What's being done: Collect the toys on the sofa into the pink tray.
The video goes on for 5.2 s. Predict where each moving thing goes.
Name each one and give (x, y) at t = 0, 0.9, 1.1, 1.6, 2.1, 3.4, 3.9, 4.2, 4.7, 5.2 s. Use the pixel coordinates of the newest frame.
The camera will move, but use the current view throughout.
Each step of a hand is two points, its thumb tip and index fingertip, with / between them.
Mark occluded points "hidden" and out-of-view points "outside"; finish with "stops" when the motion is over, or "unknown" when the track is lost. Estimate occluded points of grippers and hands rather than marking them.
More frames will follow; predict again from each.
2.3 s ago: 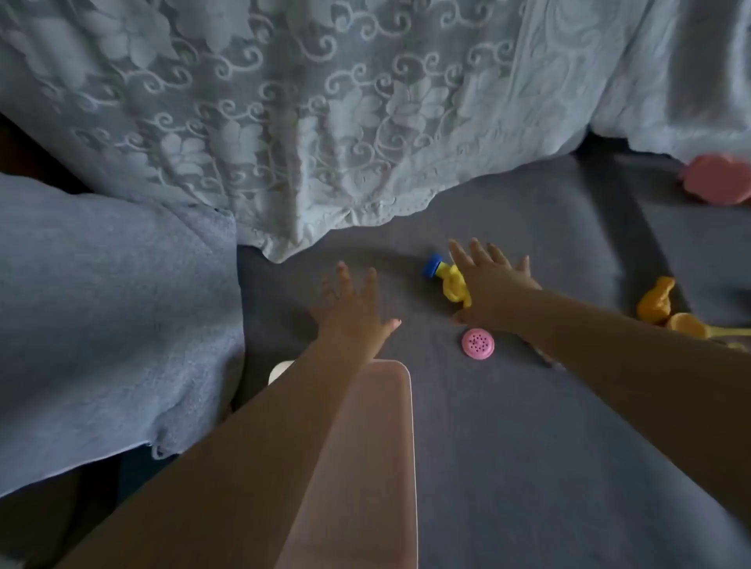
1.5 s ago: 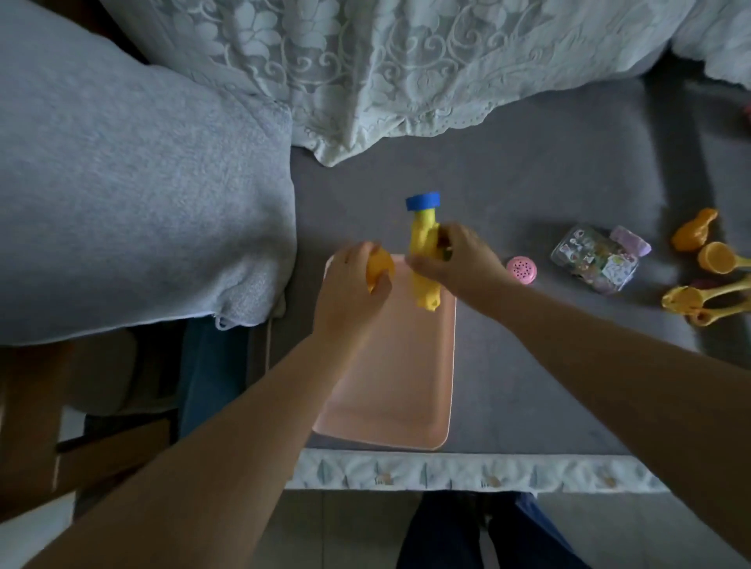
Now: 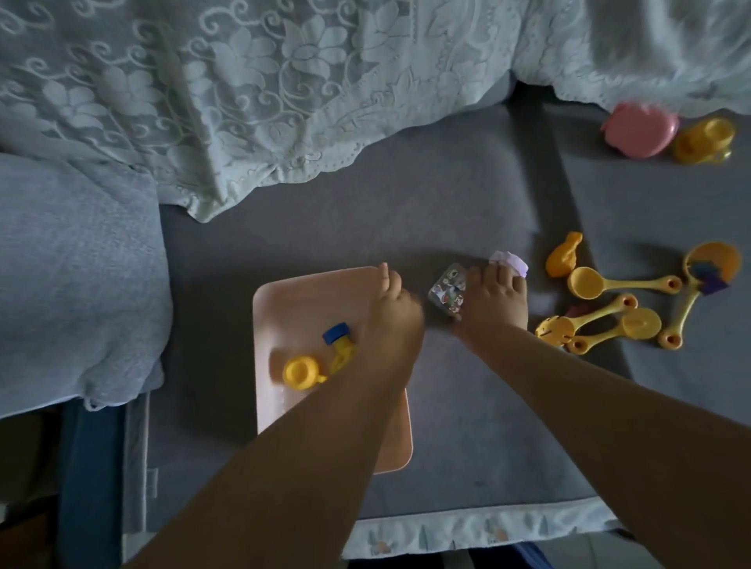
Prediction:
pink tray: (329, 370) (329, 370) (357, 367) (403, 347) (435, 334) stops
round pink perforated lid: hidden (311, 339) (381, 317) stops
clear patterned toy box: (452, 290) (350, 306) (443, 286) stops
orange toy drumstick: (563, 256) (563, 256) (563, 256) (563, 256) (577, 236) (447, 256) stops
yellow toy ladle: (616, 284) (616, 284) (616, 284) (616, 284) (616, 284) (616, 284) (616, 284) (640, 283) (649, 254) (450, 231)
yellow toy strainer: (697, 285) (697, 285) (697, 285) (697, 285) (697, 285) (697, 285) (697, 285) (729, 261) (705, 242) (480, 242)
left hand: (411, 312)/(398, 310) (317, 350)/(288, 305) (307, 363)/(284, 313) (382, 347)/(353, 294) (516, 278)/(500, 230) (444, 298)/(421, 247) (585, 301)/(582, 259) (611, 270)/(614, 259) (619, 251)/(621, 249) (443, 250)/(437, 239)
right hand: (460, 311)/(479, 268) (333, 328)/(371, 285) (389, 328)/(405, 294) (447, 303)/(458, 274) (561, 267)/(549, 246) (501, 290)/(512, 272) (630, 298)/(631, 278) (696, 306)/(705, 297) (690, 298)/(698, 282) (486, 286)/(497, 274)

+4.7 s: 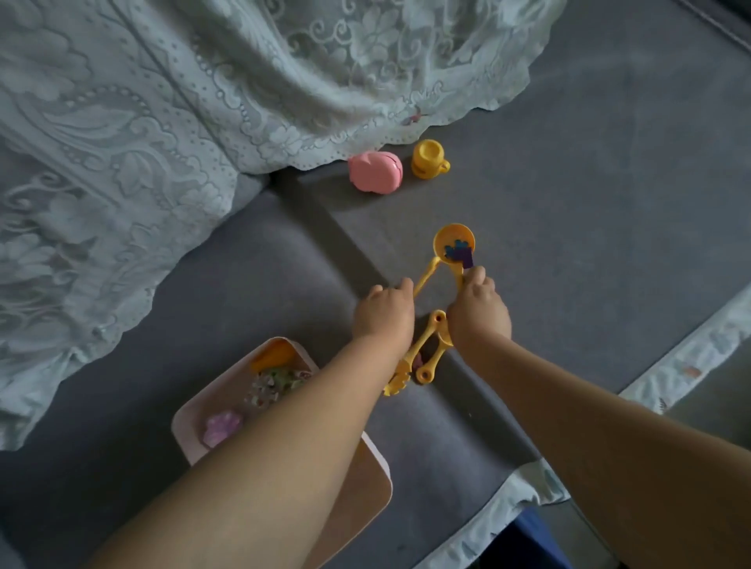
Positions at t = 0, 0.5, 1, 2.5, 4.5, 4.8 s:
yellow toy ladle: (424, 278) (230, 367) (191, 432) (230, 458) stops
yellow toy strainer: (455, 250) (274, 350) (258, 410) stops
yellow toy pasta spoon: (412, 355) (412, 355) (412, 355) (412, 355) (336, 373) (299, 440)
yellow toy flat spoon: (435, 357) (435, 357) (435, 357) (435, 357) (386, 428) (295, 479)
pink pig-shaped toy: (375, 171) (375, 171) (375, 171) (297, 311) outside outside
left hand: (396, 293)/(402, 286) (234, 388)/(233, 372) (235, 451)/(209, 419) (313, 334)/(253, 290) (338, 419)/(334, 410) (243, 494)/(247, 481)
right hand: (469, 299)/(471, 281) (291, 398)/(302, 374) (292, 386)/(298, 355) (310, 319)/(312, 297) (354, 424)/(361, 427) (315, 473)/(311, 470)

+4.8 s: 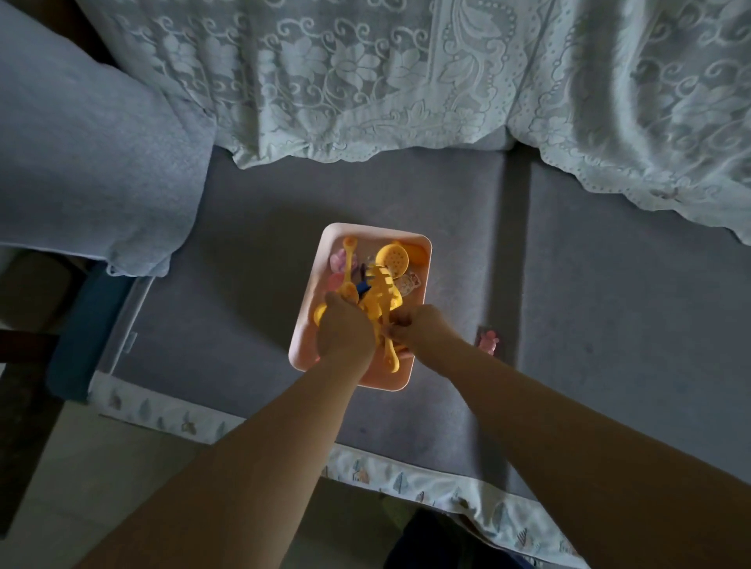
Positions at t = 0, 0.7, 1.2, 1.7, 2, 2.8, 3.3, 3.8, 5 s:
pink tray: (361, 305) (361, 305) (361, 305) (377, 302) (444, 291) (588, 279) stops
yellow toy pasta spoon: (384, 305) (508, 313) (586, 317) stops
yellow toy flat spoon: (368, 317) hidden hidden hidden hidden hidden (580, 298) stops
small pink toy figure: (488, 343) (468, 368) (622, 283) stops
left hand: (346, 289)/(345, 290) (378, 312)/(358, 305) (365, 292)/(348, 274) (384, 292)/(371, 278) (450, 286)/(442, 282) (592, 264)/(581, 257) (611, 219)/(596, 201) (596, 222)/(581, 195) (554, 261)/(540, 247)
right hand: (384, 324)/(380, 323) (456, 379)/(470, 371) (409, 289)/(429, 274) (436, 314)/(434, 323) (508, 307)/(501, 314) (656, 300)/(656, 300) (694, 209)/(689, 180) (675, 210)/(663, 197) (656, 235)/(671, 226)

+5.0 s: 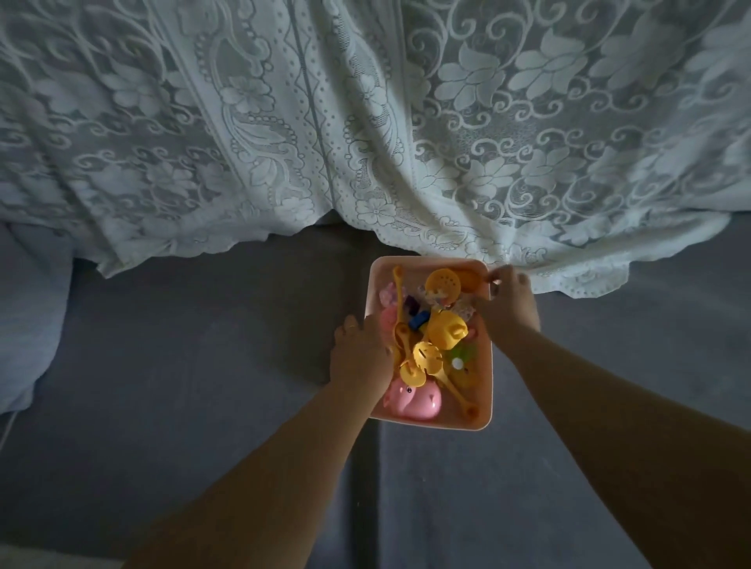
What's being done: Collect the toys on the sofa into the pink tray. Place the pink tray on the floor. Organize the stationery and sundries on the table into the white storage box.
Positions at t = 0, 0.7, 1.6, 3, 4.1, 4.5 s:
pink tray: (428, 343) (282, 420) outside outside hidden hidden
left hand: (384, 336)/(375, 321) (256, 471)/(250, 473) outside outside unknown
right hand: (472, 293)/(486, 281) (301, 381)/(317, 401) outside outside unknown

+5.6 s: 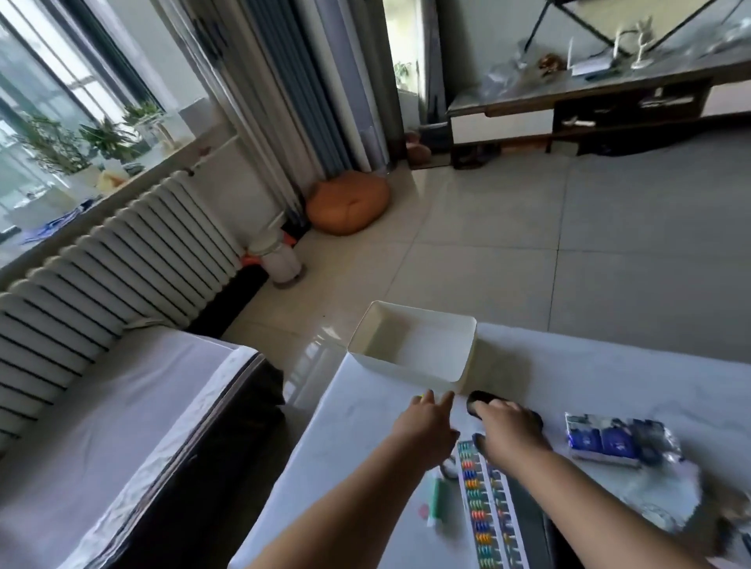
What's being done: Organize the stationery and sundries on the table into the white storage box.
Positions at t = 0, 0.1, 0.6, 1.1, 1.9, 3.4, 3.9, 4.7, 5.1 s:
white storage box: (414, 344) (414, 344) (414, 344) (391, 359) (383, 424) stops
white abacus with colorful beads: (488, 510) (488, 510) (488, 510) (488, 510) (478, 504) (377, 409) stops
yellow-capped pen: (434, 413) (434, 413) (434, 413) (434, 413) (434, 413) hidden hidden (450, 421) (414, 396)
left hand: (457, 425)/(449, 386) (435, 419)/(430, 383) (393, 388)/(396, 369) (392, 400)/(402, 395) (439, 453)/(442, 431) (373, 429)/(385, 408) (402, 432)/(408, 408) (405, 439)/(411, 418) (383, 415)/(390, 399)
right hand: (476, 427)/(467, 398) (451, 416)/(447, 391) (428, 391)/(426, 384) (438, 394)/(435, 377) (496, 479)/(510, 472) (399, 406)/(415, 392) (432, 396)/(425, 386) (451, 442)/(449, 448) (408, 405)/(415, 411)

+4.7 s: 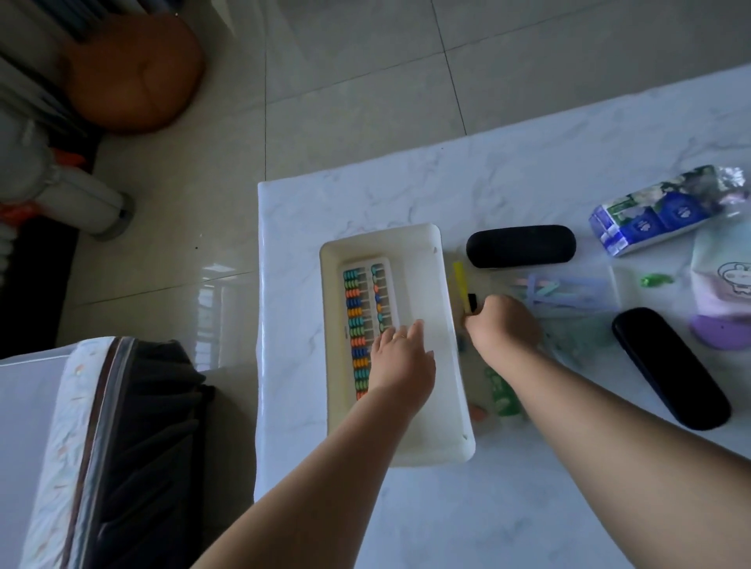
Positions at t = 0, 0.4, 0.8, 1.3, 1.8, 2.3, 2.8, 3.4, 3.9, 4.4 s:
yellow-capped pen: (462, 287) (409, 281) (437, 287) (432, 313) hidden hidden hidden hidden hidden hidden
clear plastic stationery case: (561, 292) (561, 292) (561, 292) (541, 295) (458, 249) (417, 287) (423, 308) stops
black and grey glasses case: (521, 246) (521, 246) (521, 246) (521, 246) (521, 246) (521, 246) (523, 244) (479, 230) (396, 258) (397, 261)
left hand: (427, 344)/(416, 312) (388, 331)/(380, 303) (467, 318)/(466, 283) (520, 311)/(503, 304) (459, 277)/(450, 271) (402, 305)/(402, 295) (406, 297)/(398, 276) (424, 259)/(395, 247) (392, 283)/(373, 232) (370, 276)/(376, 237)
right hand: (484, 313)/(485, 323) (416, 296)/(428, 300) (555, 308)/(548, 266) (559, 309)/(564, 277) (470, 286)/(494, 247) (426, 316)/(425, 289) (501, 260)/(494, 222) (457, 240)/(489, 217) (398, 267)/(418, 218) (419, 273)/(407, 243)

